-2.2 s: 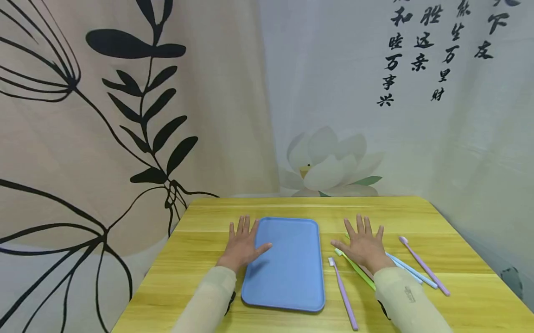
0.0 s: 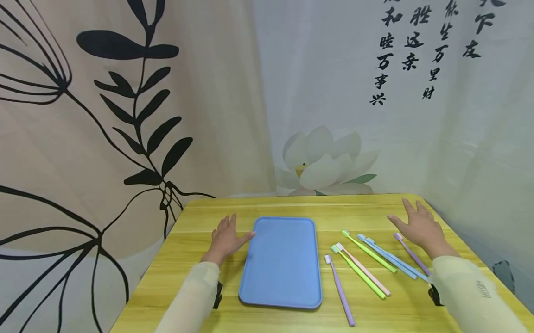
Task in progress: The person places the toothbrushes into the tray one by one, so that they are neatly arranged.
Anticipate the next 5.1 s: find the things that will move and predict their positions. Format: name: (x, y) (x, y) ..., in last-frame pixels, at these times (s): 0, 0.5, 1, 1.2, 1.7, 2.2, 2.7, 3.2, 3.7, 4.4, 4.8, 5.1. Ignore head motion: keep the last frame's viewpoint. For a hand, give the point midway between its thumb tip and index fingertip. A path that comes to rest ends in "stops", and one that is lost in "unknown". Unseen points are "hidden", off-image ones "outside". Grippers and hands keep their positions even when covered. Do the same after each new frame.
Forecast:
purple toothbrush: (418, 261) (418, 261) (418, 261) (418, 261) (418, 261) (418, 261) (418, 261) (419, 262) (419, 261) (418, 258) (417, 252) (411, 245)
left hand: (239, 223) (238, 226) (238, 231) (239, 233) (240, 241) (242, 248) (244, 253) (244, 256) stops
right hand: (391, 207) (411, 212) (419, 221) (418, 224) (418, 233) (417, 242) (415, 249) (410, 252) (408, 254) (409, 255) (408, 248) (403, 240)

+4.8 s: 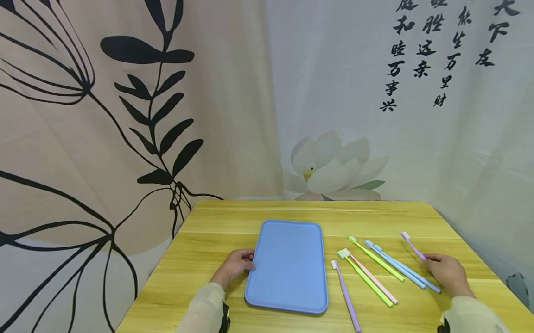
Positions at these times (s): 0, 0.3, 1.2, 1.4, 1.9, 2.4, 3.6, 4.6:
purple toothbrush: (426, 261) (420, 253) (371, 238) (360, 237) (334, 237) (309, 241) (275, 254) (267, 258)
right hand: (417, 256) (412, 248) (364, 235) (353, 235) (327, 234) (304, 237) (270, 252) (263, 256)

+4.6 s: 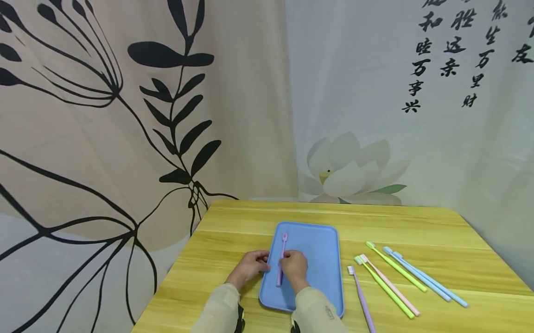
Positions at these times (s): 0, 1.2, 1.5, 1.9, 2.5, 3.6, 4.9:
right hand: (278, 257) (295, 241) (311, 238) (334, 232) (373, 231) (421, 260) (417, 268)

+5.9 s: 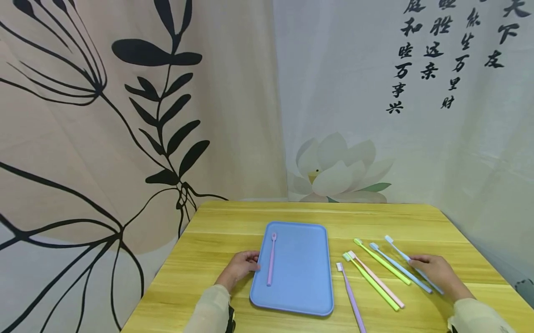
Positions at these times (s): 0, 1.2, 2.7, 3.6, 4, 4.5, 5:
light blue toothbrush: (415, 265) (398, 242) (337, 240) (312, 248) (302, 252) (292, 257) (284, 258)
right hand: (403, 257) (389, 237) (330, 237) (307, 244) (297, 249) (286, 254) (279, 256)

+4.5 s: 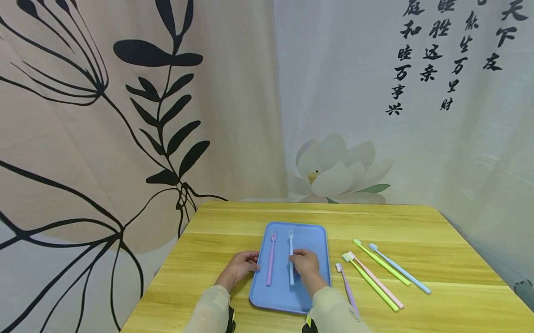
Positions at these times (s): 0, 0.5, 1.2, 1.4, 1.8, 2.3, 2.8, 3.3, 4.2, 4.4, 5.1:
light blue toothbrush: (291, 257) (283, 259) (280, 261) stops
right hand: (286, 255) (279, 256) (276, 259) (276, 260) (275, 259) (279, 249) (297, 234) (330, 223) (384, 228) (388, 233) (397, 247)

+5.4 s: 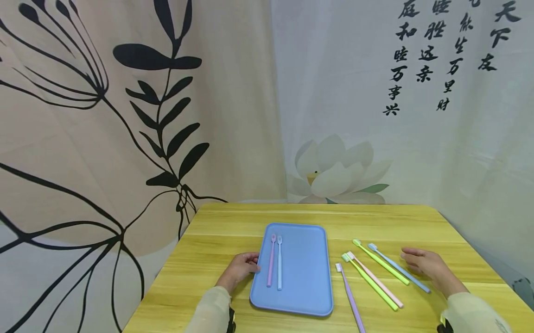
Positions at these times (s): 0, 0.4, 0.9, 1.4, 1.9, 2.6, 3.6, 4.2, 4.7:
light blue toothbrush: (400, 268) (400, 268) (400, 268) (400, 269) (400, 268) (401, 266) (395, 254) (381, 245) (365, 242)
right hand: (397, 251) (392, 255) (391, 258) (389, 260) (389, 261) (389, 260) (387, 249) (373, 241) (359, 238)

